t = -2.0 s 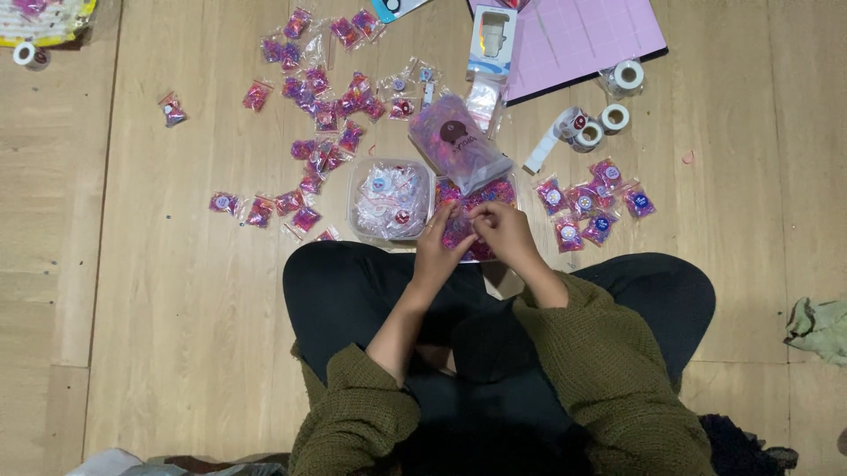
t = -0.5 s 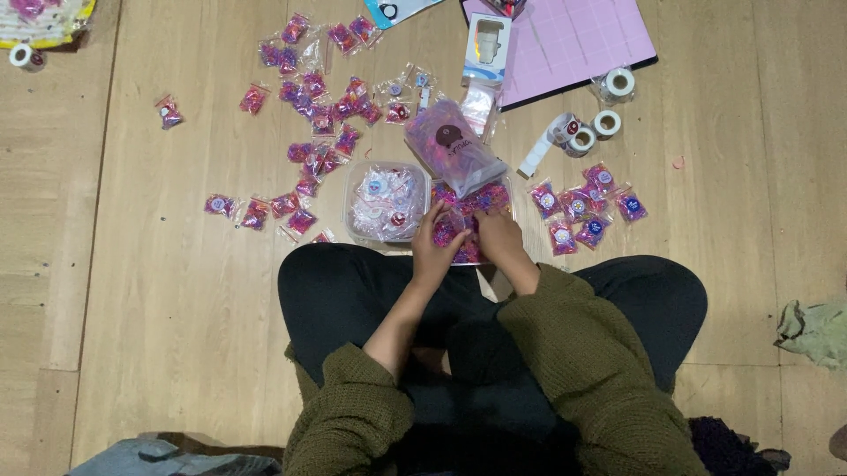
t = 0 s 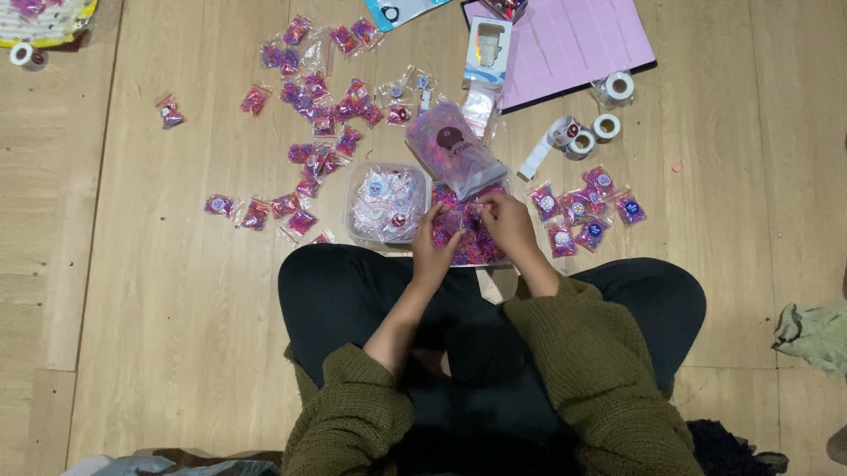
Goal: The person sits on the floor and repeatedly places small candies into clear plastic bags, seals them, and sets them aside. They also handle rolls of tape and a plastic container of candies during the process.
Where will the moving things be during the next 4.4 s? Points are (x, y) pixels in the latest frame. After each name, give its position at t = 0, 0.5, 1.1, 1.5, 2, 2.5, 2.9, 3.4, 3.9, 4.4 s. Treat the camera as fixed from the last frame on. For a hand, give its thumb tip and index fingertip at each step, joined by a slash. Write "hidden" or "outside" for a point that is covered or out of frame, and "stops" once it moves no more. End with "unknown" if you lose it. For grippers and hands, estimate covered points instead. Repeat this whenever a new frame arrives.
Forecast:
left hand: (465, 233)/(442, 201) (464, 234)/(448, 202) (466, 236)/(454, 203) (464, 232)/(451, 203) (471, 231)/(449, 199) (471, 223)/(438, 196) (475, 212)/(441, 186) (478, 215)/(447, 186) stops
right hand: (483, 211)/(479, 202) (466, 225)/(464, 214) (467, 226)/(461, 212) (465, 225)/(467, 207) (464, 214)/(470, 209) (478, 237)/(477, 230) (490, 222)/(489, 214) (479, 196)/(486, 186) (477, 213)/(471, 197) (479, 208)/(475, 195)

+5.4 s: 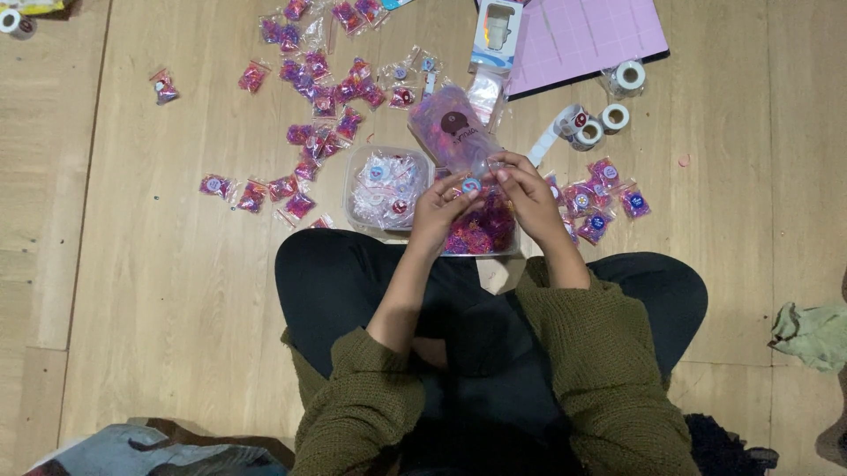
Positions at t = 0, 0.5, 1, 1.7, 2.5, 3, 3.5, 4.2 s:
small clear zip bag with round blue sticker: (470, 189) (464, 186) (465, 195) (463, 205) (446, 199) (450, 199) (461, 201) (463, 201)
left hand: (473, 196)/(465, 174) (463, 193)/(453, 173) (471, 204)/(463, 179) (483, 222)/(459, 173) (466, 205)/(440, 172) (468, 207)/(445, 172) (470, 214)/(457, 174) (471, 215)/(456, 174)
right hand: (500, 172)/(484, 176) (504, 180)/(492, 173) (470, 205)/(466, 201) (475, 201)/(479, 200) (464, 225)/(466, 201) (483, 195)/(483, 185) (482, 201)/(475, 191) (487, 196)/(476, 188)

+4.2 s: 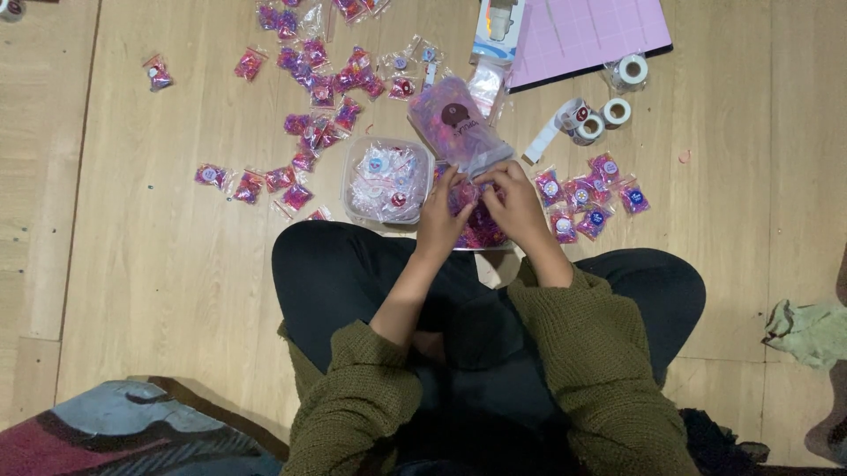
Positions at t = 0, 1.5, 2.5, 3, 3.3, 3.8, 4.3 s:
left hand: (471, 209)/(457, 167) (460, 192)/(454, 172) (471, 206)/(465, 168) (475, 208)/(470, 177) (472, 207)/(468, 177) stops
right hand: (488, 190)/(477, 181) (483, 203)/(481, 192) (469, 198)/(469, 182) (471, 200)/(467, 186) (470, 198)/(473, 186) (459, 209)/(462, 202) (478, 182)/(481, 186)

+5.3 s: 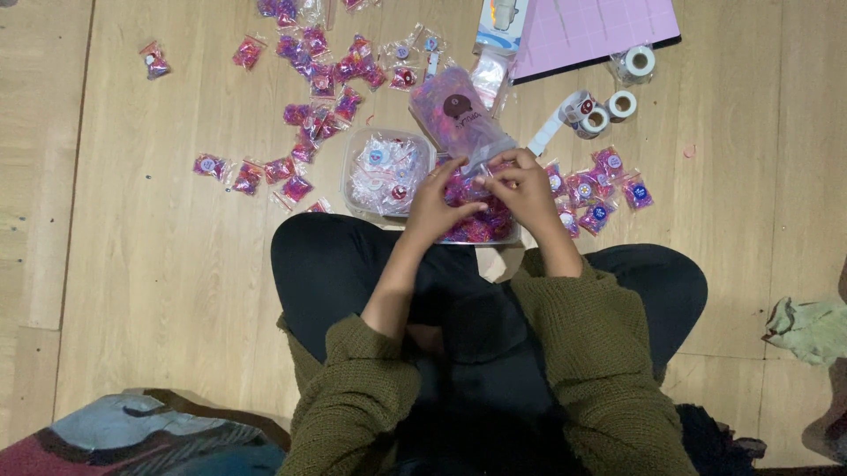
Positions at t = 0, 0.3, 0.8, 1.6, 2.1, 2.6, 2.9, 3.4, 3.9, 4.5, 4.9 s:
left hand: (487, 214)/(467, 160) (486, 205)/(476, 171) (483, 198)/(460, 164) (478, 195)/(462, 171) (478, 199)/(467, 175) (483, 202)/(470, 173) (486, 206)/(476, 172) (478, 200)/(472, 172) (481, 194)/(479, 175) (481, 195)/(479, 177) (488, 211)/(477, 173)
right hand: (480, 181)/(485, 182) (470, 194)/(477, 191) (482, 192)/(483, 181) (491, 190)/(490, 183) (479, 193)/(479, 181) (486, 187)/(478, 176) (500, 193)/(478, 182) (481, 186)/(486, 182) (480, 181)/(479, 191) (480, 181)/(479, 191) (474, 192)/(477, 192)

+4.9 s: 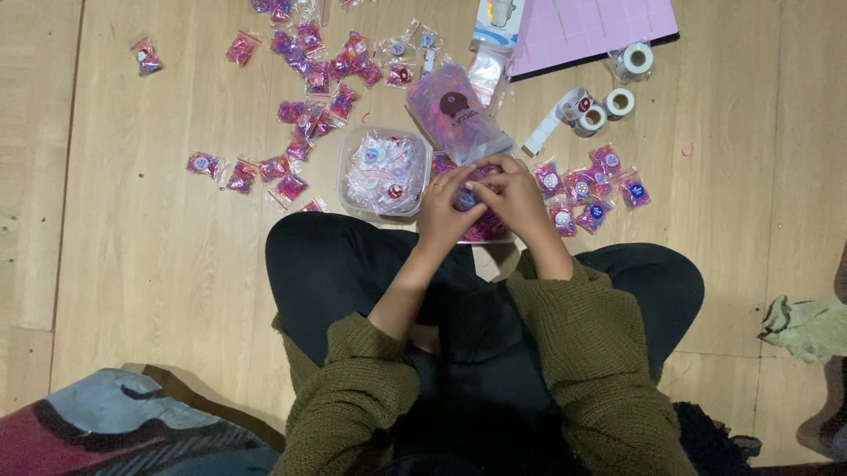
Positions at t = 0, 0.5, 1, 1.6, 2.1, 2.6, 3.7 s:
left hand: (486, 205)/(476, 167) (482, 196)/(462, 166) (480, 189)/(461, 165) (479, 193)/(466, 164) (477, 196)/(468, 164) (481, 198)/(472, 165) (472, 193)/(466, 164)
right hand: (473, 186)/(476, 187) (483, 186)/(484, 183) (480, 196)/(477, 192) (482, 181)/(481, 168) (481, 185)/(472, 171) (474, 183)/(478, 167) (480, 178)/(480, 174)

